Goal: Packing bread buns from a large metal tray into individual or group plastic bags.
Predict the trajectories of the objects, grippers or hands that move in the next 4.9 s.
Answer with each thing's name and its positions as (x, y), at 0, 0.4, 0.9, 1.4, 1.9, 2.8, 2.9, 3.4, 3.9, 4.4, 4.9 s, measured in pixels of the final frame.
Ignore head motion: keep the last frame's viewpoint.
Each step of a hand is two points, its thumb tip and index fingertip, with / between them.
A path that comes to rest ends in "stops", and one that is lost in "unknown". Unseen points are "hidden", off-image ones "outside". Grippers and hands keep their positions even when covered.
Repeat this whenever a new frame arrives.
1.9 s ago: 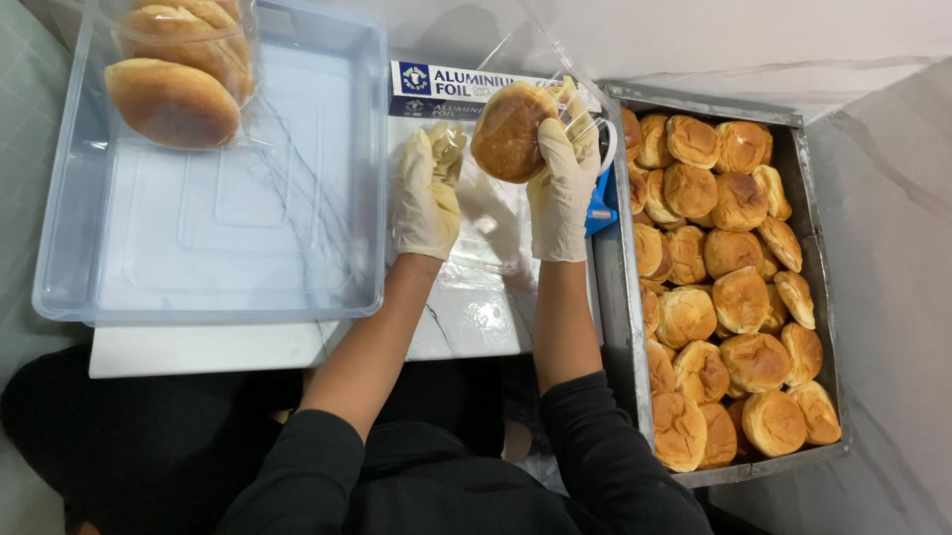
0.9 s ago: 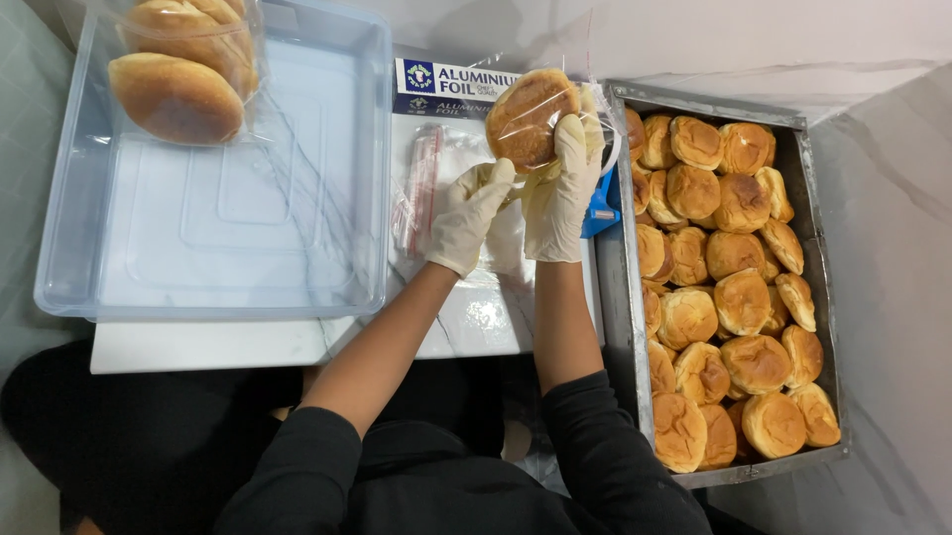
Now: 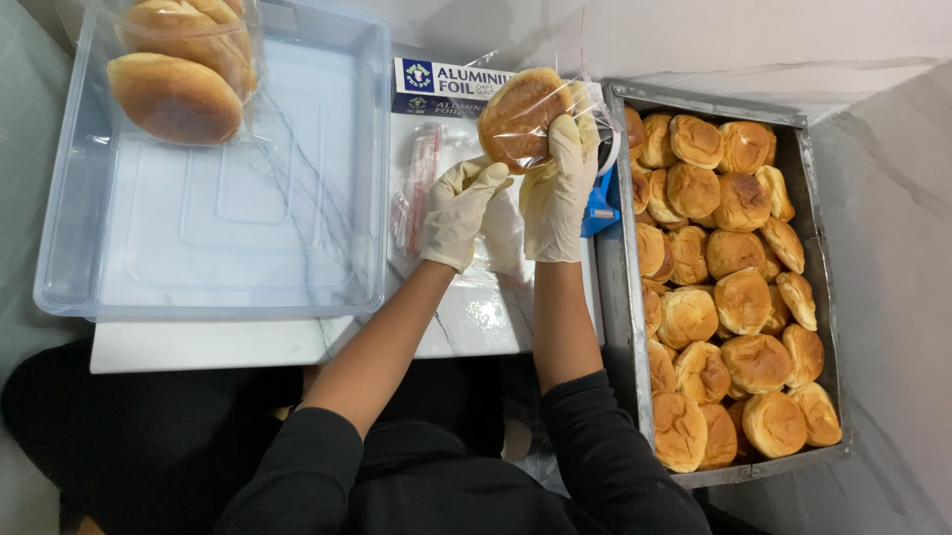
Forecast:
bread bun in clear plastic bag: (525, 119) (526, 119) (511, 138) (512, 132) (503, 115) (509, 149) (512, 150) (492, 125) (490, 124) (499, 129) (526, 109)
left hand: (500, 175)/(498, 165) (497, 170)/(494, 161) (447, 150)/(442, 134) (423, 142)/(428, 126) (524, 187)/(480, 114) (484, 182)/(486, 142) (487, 185)/(491, 137) (475, 151)/(473, 124) (489, 142)/(462, 111) (483, 156)/(479, 123) (513, 158)/(469, 103)
right hand: (564, 126)/(570, 88) (565, 128)/(569, 93) (546, 131)/(559, 88) (541, 133)/(573, 88) (500, 141)/(551, 79) (568, 139)/(581, 75) (563, 130)/(567, 76) (577, 132)/(562, 107) (609, 110)/(579, 115) (594, 120)/(572, 79) (548, 113)/(567, 80)

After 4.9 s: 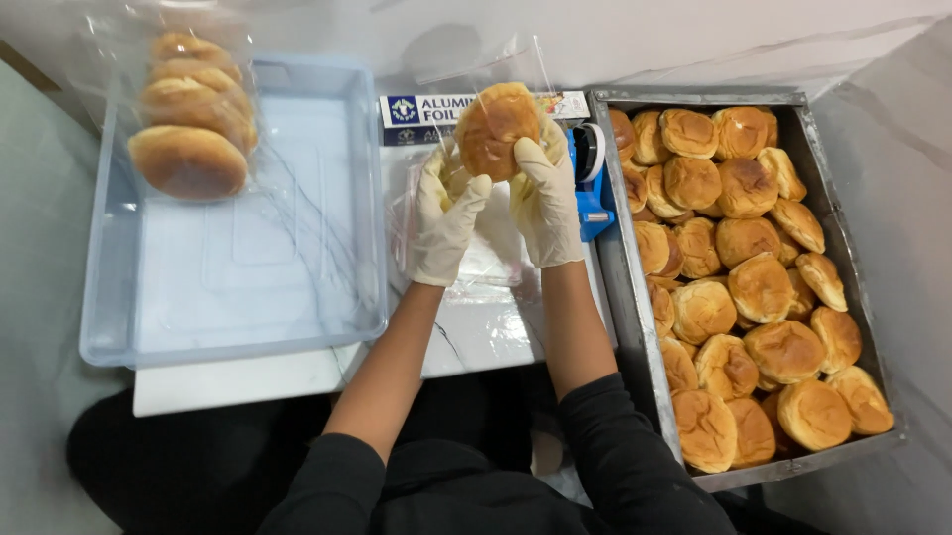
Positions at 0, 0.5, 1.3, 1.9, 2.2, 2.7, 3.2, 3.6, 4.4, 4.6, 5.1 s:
bread bun in clear plastic bag: (500, 132) (519, 111) (531, 114) (500, 131) (451, 129) (319, 144) (188, 191) (169, 173) (163, 147) (171, 147) (164, 152)
left hand: (494, 179)/(449, 135) (476, 177)/(482, 181) (493, 165)/(488, 156) (510, 153)/(489, 134) (458, 153)/(439, 141) (283, 176)/(264, 158) (121, 237)/(89, 202) (86, 219)/(64, 180) (77, 187)/(66, 157) (87, 183)/(74, 148) (8, 129)/(24, 121)
right hand: (518, 133)/(535, 100) (553, 112)/(562, 96) (575, 120)/(585, 98) (553, 162)/(560, 97) (522, 143)/(532, 150) (453, 164)/(462, 148) (206, 277)/(205, 84) (125, 222)/(123, 108) (127, 196)/(138, 99) (142, 191)/(139, 84) (161, 197)/(147, 78)

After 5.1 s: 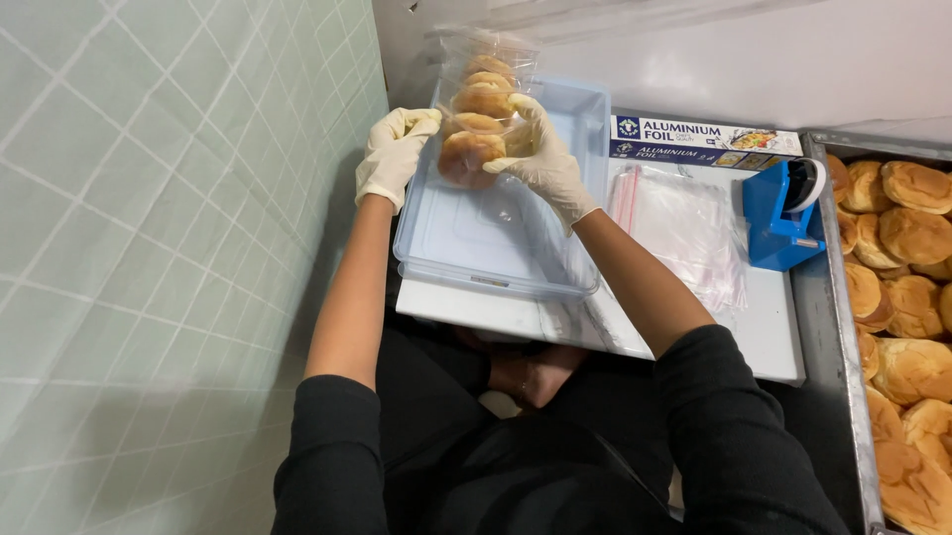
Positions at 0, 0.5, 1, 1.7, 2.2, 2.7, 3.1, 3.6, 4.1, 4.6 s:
empty clear plastic bag: hidden hidden hidden hidden hidden hidden (682, 231) (694, 218) (718, 214) (721, 216)
left hand: (430, 121)/(435, 119) (430, 117)/(423, 106) (438, 110)/(426, 101) (394, 113)/(400, 113) (541, 254)/(545, 237) (667, 310)/(668, 254) (762, 268)/(753, 201) (699, 218)/(686, 187) (682, 202)/(651, 181) (679, 207)/(675, 198)
right hand: (488, 174)/(508, 100) (508, 161)/(529, 109) (508, 153)/(533, 114) (562, 145)/(574, 114) (746, 208)/(754, 204) (676, 233)/(699, 194) (715, 162)/(715, 169) (712, 188)/(721, 170) (786, 166)/(790, 161) (788, 167)/(792, 162)

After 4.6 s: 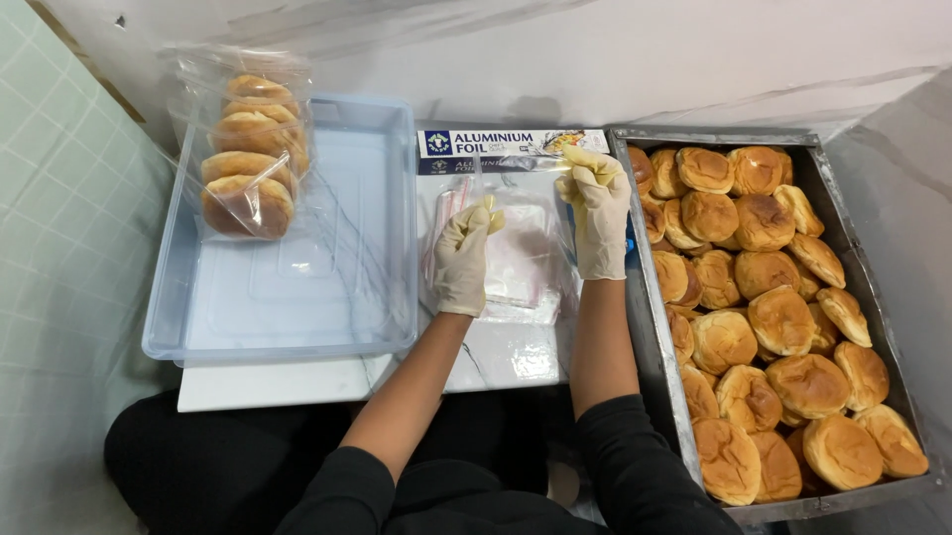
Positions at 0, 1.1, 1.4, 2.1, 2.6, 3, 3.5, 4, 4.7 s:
empty clear plastic bag: (525, 220) (526, 223) (526, 226) (535, 242) (537, 287) (526, 262) (521, 262) (512, 258) (512, 252)
left hand: (483, 216)/(481, 204) (483, 218)/(495, 204) (490, 222)/(495, 209) (499, 228)/(501, 213) (520, 248)/(525, 248) (508, 234)/(500, 226) (496, 229)/(492, 221) (478, 215)/(471, 209) (484, 222)/(474, 209)
right hand: (575, 164)/(579, 156) (574, 168)/(577, 154) (574, 170)/(578, 153) (596, 163)/(605, 135) (535, 238)/(519, 177) (538, 204)/(549, 196) (545, 196)/(550, 214) (533, 219)/(543, 202) (546, 195)/(557, 187)

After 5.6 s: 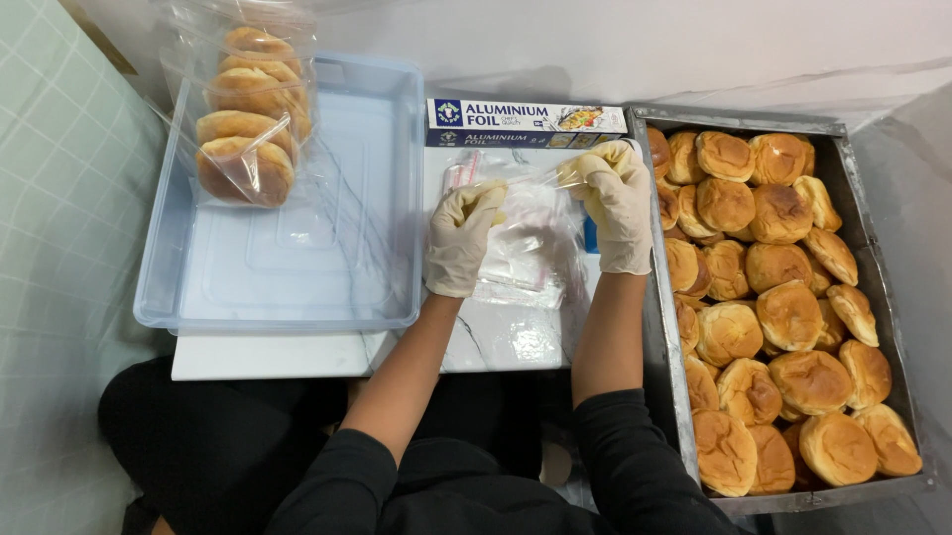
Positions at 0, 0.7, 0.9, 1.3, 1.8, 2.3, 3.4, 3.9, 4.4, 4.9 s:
left hand: (499, 196)/(493, 183) (490, 193)/(480, 180) (497, 196)/(486, 179) (496, 195)/(491, 178) (486, 193)/(487, 181) (486, 193)/(486, 188) (481, 184)/(496, 173) (439, 174)/(526, 187) (474, 198)/(494, 213) (463, 182)/(485, 200)
right hand: (584, 163)/(595, 158) (561, 183)/(572, 167) (566, 180)/(574, 167) (569, 182)/(573, 174) (581, 174)/(586, 174) (582, 171)/(585, 168) (574, 169)/(559, 175) (578, 160)/(557, 167) (584, 156)/(560, 164) (567, 190)/(555, 184)

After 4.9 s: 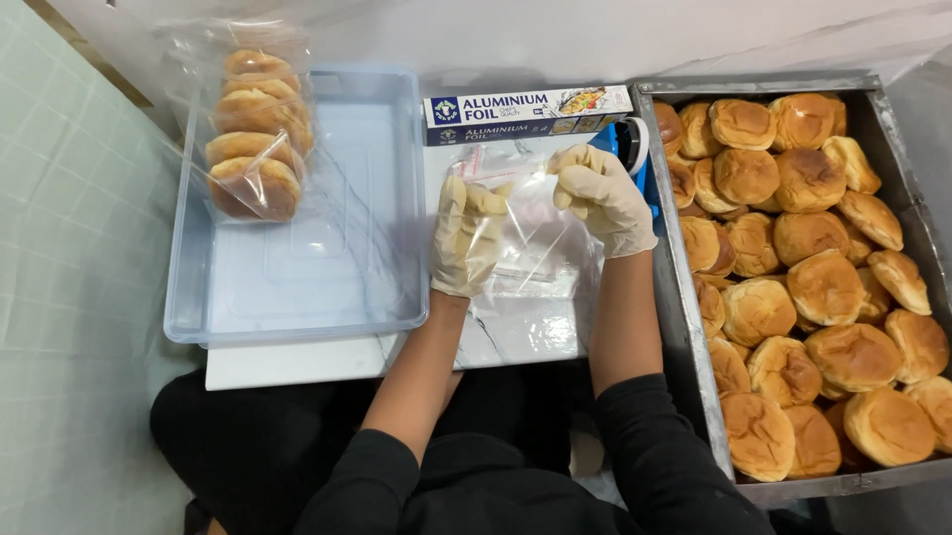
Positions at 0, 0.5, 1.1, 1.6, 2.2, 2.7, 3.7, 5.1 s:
empty clear plastic bag: (530, 238) (539, 233) (557, 183) (568, 228) (575, 224) (575, 227) (569, 234) (566, 226)
left hand: (454, 176)/(478, 191) (430, 176)/(479, 158) (514, 191)/(517, 167) (457, 175)/(532, 164) (509, 184)/(528, 177) (525, 186)/(532, 191) (543, 189)/(542, 205) (544, 187)/(541, 207)
right hand: (566, 172)/(554, 166) (566, 182)/(556, 181) (616, 128)/(613, 119) (601, 173)/(595, 169) (603, 177)/(594, 169) (608, 187)/(602, 168) (738, 135)/(782, 119) (770, 108)/(811, 125)

